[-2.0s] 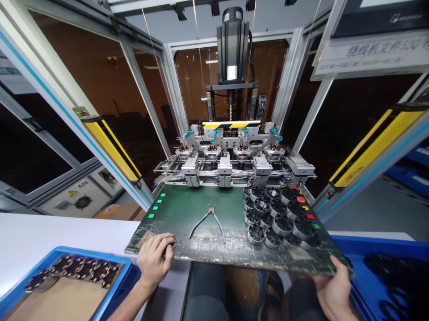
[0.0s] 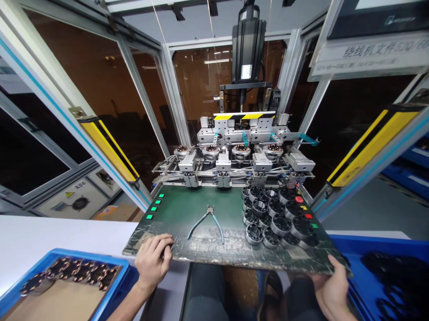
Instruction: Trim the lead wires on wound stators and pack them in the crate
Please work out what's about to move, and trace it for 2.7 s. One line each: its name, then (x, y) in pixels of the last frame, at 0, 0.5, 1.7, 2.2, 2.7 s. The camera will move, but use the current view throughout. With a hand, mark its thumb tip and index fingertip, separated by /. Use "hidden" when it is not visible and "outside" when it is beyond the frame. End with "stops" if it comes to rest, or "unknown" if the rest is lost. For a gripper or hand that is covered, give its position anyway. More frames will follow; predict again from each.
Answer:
blue-handled cutting pliers: (209, 218) (209, 218) (209, 218) (209, 218) (206, 231)
left hand: (167, 245)/(173, 244) (166, 246)/(172, 244) (167, 245)/(172, 244) (195, 224)/(192, 222) (191, 246)/(192, 242)
right hand: (325, 255)/(322, 249) (326, 255)/(322, 247) (328, 256)/(320, 247) (322, 247)/(313, 243) (292, 304)/(286, 291)

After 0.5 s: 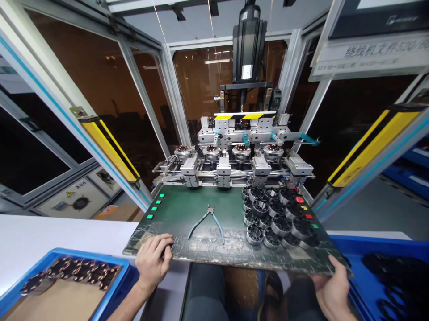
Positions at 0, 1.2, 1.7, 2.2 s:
blue-handled cutting pliers: (210, 218) (210, 218) (210, 218) (206, 230)
left hand: (167, 245)/(172, 244) (168, 245)/(173, 244) (196, 224)/(193, 222) (191, 245)/(192, 241)
right hand: (327, 255)/(323, 248) (329, 256)/(321, 247) (323, 247)/(313, 243) (293, 305)/(286, 291)

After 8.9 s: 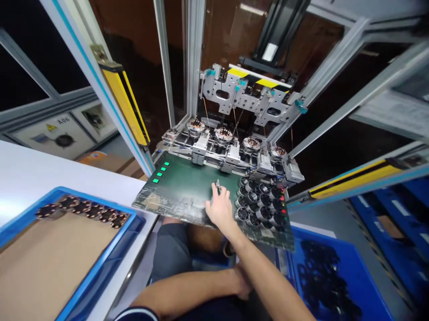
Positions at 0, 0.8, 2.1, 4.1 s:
blue-handled cutting pliers: (218, 187) (222, 195) stops
copper-wound stator: (196, 127) (195, 121) (171, 190) (211, 168)
copper-wound stator: (223, 135) (223, 131) (223, 131) (220, 170)
copper-wound stator: (252, 144) (252, 144) (252, 144) (231, 149)
left hand: (262, 296)/(266, 284) (197, 129)/(195, 115) (172, 195)/(166, 197) (243, 163)/(228, 160)
right hand: (210, 202)/(212, 185) (220, 139)/(224, 134) (214, 139)/(221, 137) unknown

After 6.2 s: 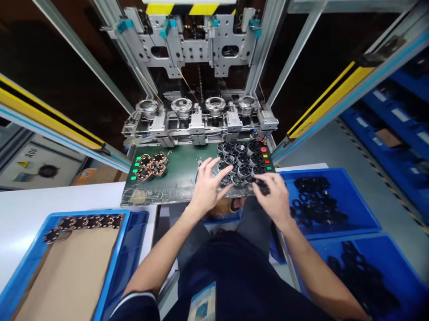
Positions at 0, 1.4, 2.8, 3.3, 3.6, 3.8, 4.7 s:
unwound black and silver stator core: (226, 176) (132, 89) (144, 100) hidden hidden hidden (147, 104)
unwound black and silver stator core: (262, 185) (176, 92) (179, 107) (178, 108) (179, 107) (180, 106) (183, 103)
left hand: (231, 184)/(231, 169) (141, 88)/(128, 84) (144, 109)/(144, 96) (160, 90)/(159, 97) unknown
right hand: (253, 186)/(251, 180) (180, 104)/(172, 90) (178, 122)/(176, 100) (168, 107)/(174, 101) (154, 96)/(163, 103) (156, 95)/(161, 101) (234, 168)/(236, 166)

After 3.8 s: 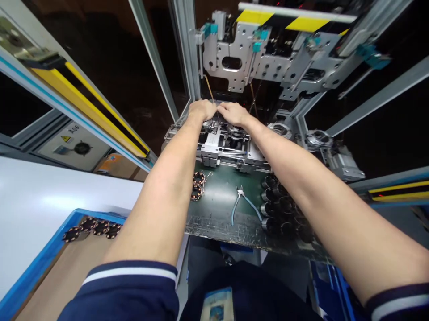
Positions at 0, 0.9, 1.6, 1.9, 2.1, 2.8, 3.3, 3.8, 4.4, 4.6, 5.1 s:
unwound black and silver stator core: hidden (284, 194) outside (314, 120) (286, 120) (283, 121) hidden hidden (281, 131) stops
unwound black and silver stator core: hidden (325, 224) outside (400, 130) (351, 128) (334, 129) hidden hidden (324, 138) stops
left hand: (217, 106)/(213, 109) (288, 202)/(286, 196) outside (310, 137)/(319, 113) (286, 132)/(291, 114) (283, 134)/(281, 115) (290, 111)/(284, 98) (294, 114)/(275, 120) (290, 147)/(291, 145) (263, 191)/(264, 178) (284, 202)/(268, 183)
right hand: (216, 108)/(216, 113) (315, 238)/(315, 233) outside (360, 142)/(367, 119) (332, 136)/(335, 119) (331, 101)/(333, 119) (297, 117)/(291, 123) (298, 110)/(290, 118) (368, 128)/(335, 125) (395, 214)/(364, 193) (376, 242)/(360, 216)

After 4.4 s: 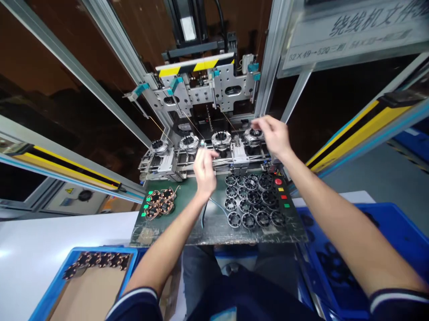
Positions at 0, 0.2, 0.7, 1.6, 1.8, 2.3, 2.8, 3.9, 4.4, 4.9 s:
left hand: (207, 152)/(218, 149) (210, 191)/(216, 179) (218, 195)/(213, 183) (189, 166)/(188, 152) (206, 208)/(205, 199) (193, 216)/(198, 214) (195, 246)/(202, 238) (202, 245)/(201, 237) stops
right hand: (260, 122)/(249, 124) (305, 181)/(289, 170) (301, 208)/(292, 190) (227, 154)/(225, 140) (292, 189)/(287, 181) (292, 219)/(286, 204) (296, 230)/(300, 217) (290, 225)/(288, 218) stops

